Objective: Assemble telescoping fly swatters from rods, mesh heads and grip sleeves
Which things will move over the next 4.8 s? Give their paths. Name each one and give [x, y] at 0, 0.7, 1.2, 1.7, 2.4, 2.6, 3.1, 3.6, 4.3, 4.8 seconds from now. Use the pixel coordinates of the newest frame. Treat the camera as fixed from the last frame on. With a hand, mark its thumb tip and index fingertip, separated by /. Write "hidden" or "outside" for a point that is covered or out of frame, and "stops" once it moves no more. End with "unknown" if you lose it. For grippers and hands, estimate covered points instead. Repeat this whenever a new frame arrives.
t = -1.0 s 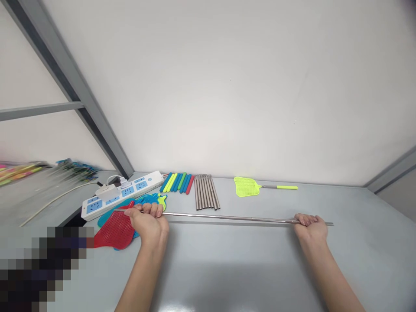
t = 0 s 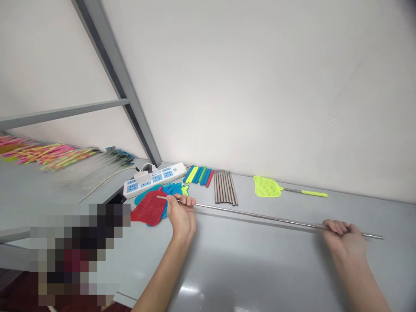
telescoping metal rod: [261, 217] [302, 237] [306, 235] [311, 237] [316, 226] [318, 226] [319, 227] [325, 224] [328, 222] [335, 228]
red mesh swatter head: [150, 209] [150, 209] [155, 200] [153, 203] [202, 202] [202, 203] [203, 205] [205, 211] [204, 216] [209, 216]
left hand: [167, 193]/[178, 196] [218, 206]/[227, 209] [171, 201]/[153, 190] [159, 208]/[155, 196] [192, 225]/[208, 202] [192, 225]/[208, 202] [194, 226]/[210, 203] [196, 228]/[214, 210] [194, 233]/[219, 217] [203, 233]/[228, 219]
right hand: [345, 226]/[355, 228] [267, 215]/[258, 222] [268, 215]/[258, 221] [268, 214]/[256, 218] [279, 208]/[273, 213] [283, 208]/[276, 214] [280, 208]/[274, 215] [282, 209]/[277, 216] [279, 210]/[276, 218] [277, 212]/[275, 220]

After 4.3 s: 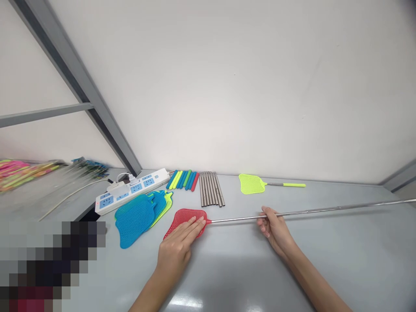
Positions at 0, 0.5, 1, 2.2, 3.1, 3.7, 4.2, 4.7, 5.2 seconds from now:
telescoping metal rod: [307, 211] [312, 216] [316, 216] [314, 231] [315, 230] [307, 229] [281, 239] [272, 250] [276, 252]
red mesh swatter head: [187, 224] [193, 223] [198, 218] [190, 220] [188, 221] [183, 226] [156, 242] [144, 235] [147, 235]
red grip sleeve: [195, 181] [195, 181] [195, 181] [195, 181] [195, 181] [197, 176] [198, 181] [228, 227] [244, 238]
left hand: [180, 243]/[205, 222] [188, 242]/[214, 222] [200, 231]/[215, 214] [187, 213]/[192, 209] [193, 181]/[192, 182] [201, 179]/[195, 182] [194, 184]/[190, 193] [225, 232]/[224, 240] [239, 251]/[237, 257]
right hand: [263, 207]/[262, 215] [261, 208]/[260, 217] [262, 207]/[260, 216] [258, 213]/[249, 228] [258, 212]/[254, 227] [254, 214]/[251, 230] [233, 225]/[226, 237] [210, 232]/[220, 245] [251, 231]/[237, 238]

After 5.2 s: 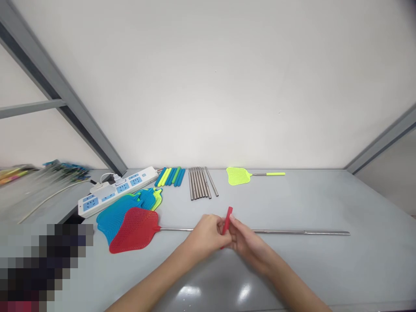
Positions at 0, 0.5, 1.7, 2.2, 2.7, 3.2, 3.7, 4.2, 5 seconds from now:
telescoping metal rod: [256, 231] [245, 221] [214, 199] [193, 179] [188, 182] [182, 179] [192, 200] [197, 207] [224, 226]
red mesh swatter head: [136, 230] [133, 232] [86, 174] [63, 92] [82, 107] [65, 84] [45, 100] [119, 122] [105, 173]
red grip sleeve: [227, 222] [273, 232] [254, 222] [287, 243] [300, 245] [290, 247] [286, 266] [253, 269] [306, 263]
left hand: [226, 236]/[224, 241] [231, 231]/[241, 229] [216, 196]/[223, 197] [204, 178]/[207, 185] [198, 177]/[200, 185] [192, 176]/[196, 181] [188, 190]/[194, 195] [207, 206]/[212, 217] [144, 187]/[156, 186]
right hand: [235, 216]/[223, 224] [279, 212]/[270, 210] [247, 205]/[237, 200] [275, 223]/[263, 220] [292, 246]/[280, 238] [281, 248]/[269, 245] [271, 253]/[258, 262] [239, 242]/[231, 259] [288, 259]/[288, 262]

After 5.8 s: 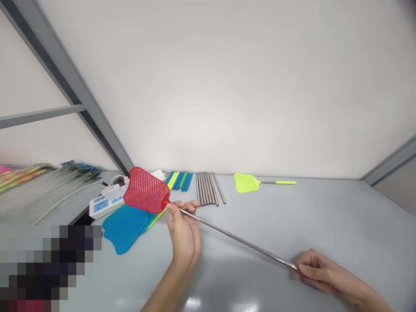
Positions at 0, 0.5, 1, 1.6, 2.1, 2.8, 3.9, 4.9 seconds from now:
telescoping metal rod: [240, 240] [243, 238] [254, 225] [252, 210] [246, 204] [252, 215] [254, 215] [268, 222]
red mesh swatter head: [147, 192] [155, 188] [158, 197] [158, 194] [161, 198] [170, 215] [170, 210] [179, 212]
red grip sleeve: [318, 279] [312, 275] [310, 252] [309, 220] [302, 210] [308, 214] [314, 220] [331, 228]
left hand: [170, 204]/[186, 207] [181, 204]/[193, 207] [182, 202]/[184, 199] [184, 195]/[196, 199] [186, 193]/[196, 203] [193, 207]/[203, 216] [194, 205]/[202, 215] [202, 205]/[207, 216]
right hand: [298, 266]/[298, 282] [293, 258]/[295, 278] unknown

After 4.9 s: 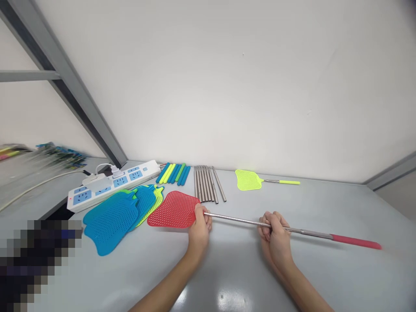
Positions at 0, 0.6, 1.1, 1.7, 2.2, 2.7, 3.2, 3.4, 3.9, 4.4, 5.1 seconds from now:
telescoping metal rod: [276, 227] [275, 231] [275, 230] [269, 227] [271, 230] [273, 227] [274, 228] [274, 230] [274, 236] [271, 233] [267, 221]
red mesh swatter head: [175, 211] [177, 216] [180, 219] [175, 214] [174, 213] [176, 224] [178, 233] [177, 233] [177, 234] [172, 233] [176, 222]
red grip sleeve: [356, 242] [348, 245] [347, 242] [341, 239] [350, 247] [346, 232] [344, 226] [342, 230] [342, 240] [339, 236] [332, 223]
left hand: [202, 203]/[206, 216] [205, 208]/[211, 223] [207, 210]/[215, 227] [202, 204]/[208, 219] [199, 203]/[205, 215] [205, 210]/[215, 228] [208, 218]/[220, 240] [208, 218]/[217, 242] [210, 219]/[217, 243] [216, 217]/[222, 245] [202, 209]/[211, 224]
right hand: [267, 213]/[276, 231] [262, 216]/[271, 234] [262, 215]/[271, 233] [258, 212]/[262, 229] [261, 212]/[259, 229] [264, 210]/[265, 228] [264, 212]/[268, 233] [262, 214]/[266, 236] [259, 219]/[262, 241] [256, 216]/[257, 236] [272, 208]/[267, 217]

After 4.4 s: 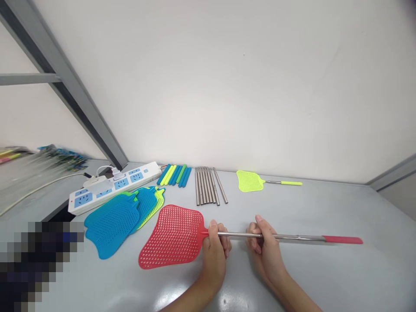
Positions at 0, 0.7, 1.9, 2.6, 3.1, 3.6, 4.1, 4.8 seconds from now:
telescoping metal rod: [273, 236] [269, 224] [290, 213] [302, 219] [305, 221] [303, 220] [297, 223] [290, 219]
red mesh swatter head: [173, 236] [177, 224] [212, 215] [223, 228] [224, 226] [222, 229] [227, 235] [220, 227]
red grip sleeve: [343, 240] [336, 227] [344, 214] [361, 216] [365, 219] [368, 216] [351, 218] [340, 217]
left hand: [217, 220]/[223, 248] [203, 211]/[212, 227] [200, 193]/[220, 198] [225, 214]/[229, 212] [225, 213]/[229, 211] [224, 215]/[226, 215] [230, 220]/[230, 220] [223, 212]/[226, 211]
right hand: [257, 218]/[259, 239] [274, 211]/[269, 220] [301, 203]/[309, 206] [314, 208]/[321, 219] [318, 211]/[325, 222] [317, 206]/[319, 222] [303, 208]/[304, 225] [292, 205]/[293, 220]

